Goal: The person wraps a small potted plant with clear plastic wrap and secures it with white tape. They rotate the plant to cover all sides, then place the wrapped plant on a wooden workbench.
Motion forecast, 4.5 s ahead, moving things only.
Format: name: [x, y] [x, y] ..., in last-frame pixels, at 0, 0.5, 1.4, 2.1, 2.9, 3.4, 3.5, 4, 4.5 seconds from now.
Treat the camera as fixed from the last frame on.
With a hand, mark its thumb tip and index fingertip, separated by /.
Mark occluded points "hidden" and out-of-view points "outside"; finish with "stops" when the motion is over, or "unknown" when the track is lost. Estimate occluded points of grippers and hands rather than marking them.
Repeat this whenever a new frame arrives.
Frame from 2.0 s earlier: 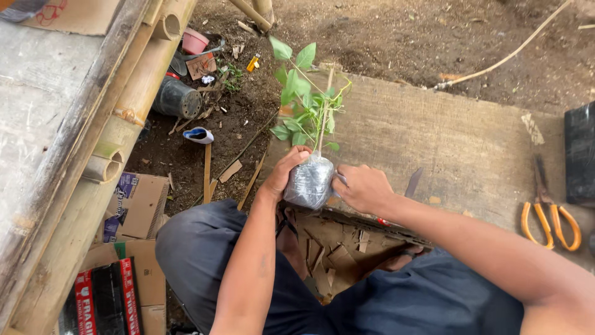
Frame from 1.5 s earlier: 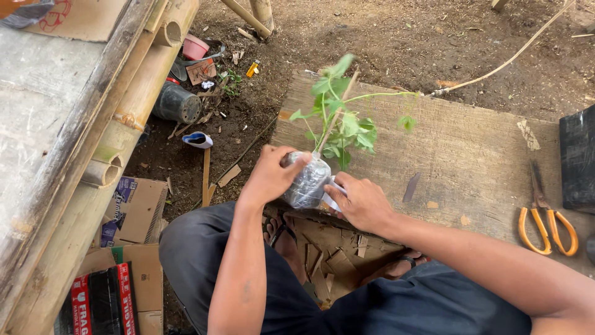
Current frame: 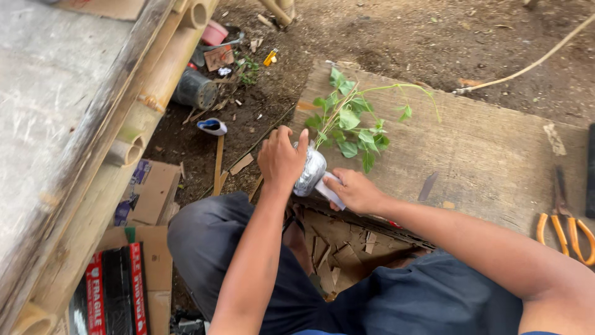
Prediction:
small leafy plant in plastic-wrapped pot: [312, 162] [321, 146] [316, 151] stops
white tape roll: [330, 190] [330, 187] [340, 193] [341, 192] [343, 194] stops
small dark flat blade: [428, 186] [428, 186] [428, 186] [428, 186] [422, 178] [418, 179] [419, 177] [405, 181] [388, 186]
left hand: [305, 135]/[288, 136] [319, 131]/[306, 131] [336, 196]/[314, 176] [346, 195]/[313, 161] [348, 195]/[316, 160] [348, 196]/[317, 160] [347, 196]/[317, 160] [350, 196]/[317, 160] [349, 196]/[339, 173]
right hand: [324, 178]/[330, 189] [335, 187]/[339, 193] [356, 215]/[345, 195] [425, 186]/[448, 189] [431, 190]/[434, 175] [430, 188]/[431, 171] [430, 188]/[431, 170] [361, 169]/[353, 166] [402, 176]/[402, 171]

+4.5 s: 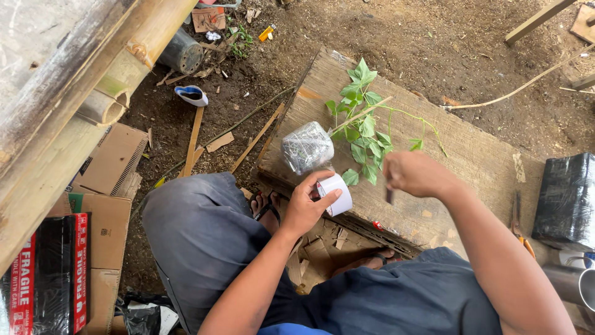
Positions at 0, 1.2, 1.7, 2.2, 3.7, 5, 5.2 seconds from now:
small leafy plant in plastic-wrapped pot: [314, 143] [314, 143] [314, 143] [323, 140] [369, 45] [341, 69] [341, 69]
white tape roll: [335, 195] [326, 206] [381, 213] [393, 211] [382, 214] [384, 152] [385, 161]
small dark flat blade: [390, 190] [452, 215] hidden hidden hidden hidden hidden
left hand: [339, 193]/[331, 169] [343, 206]/[339, 162] [383, 235]/[379, 182] [328, 152]/[316, 115] [393, 18]/[373, 39] [391, 202]/[376, 118] [388, 210]/[373, 126]
right hand: [390, 181]/[391, 176] [421, 193]/[416, 177] [387, 211]/[383, 204] [392, 220]/[403, 221] [379, 235]/[374, 181] [416, 121]/[364, 131] [415, 127]/[371, 135]

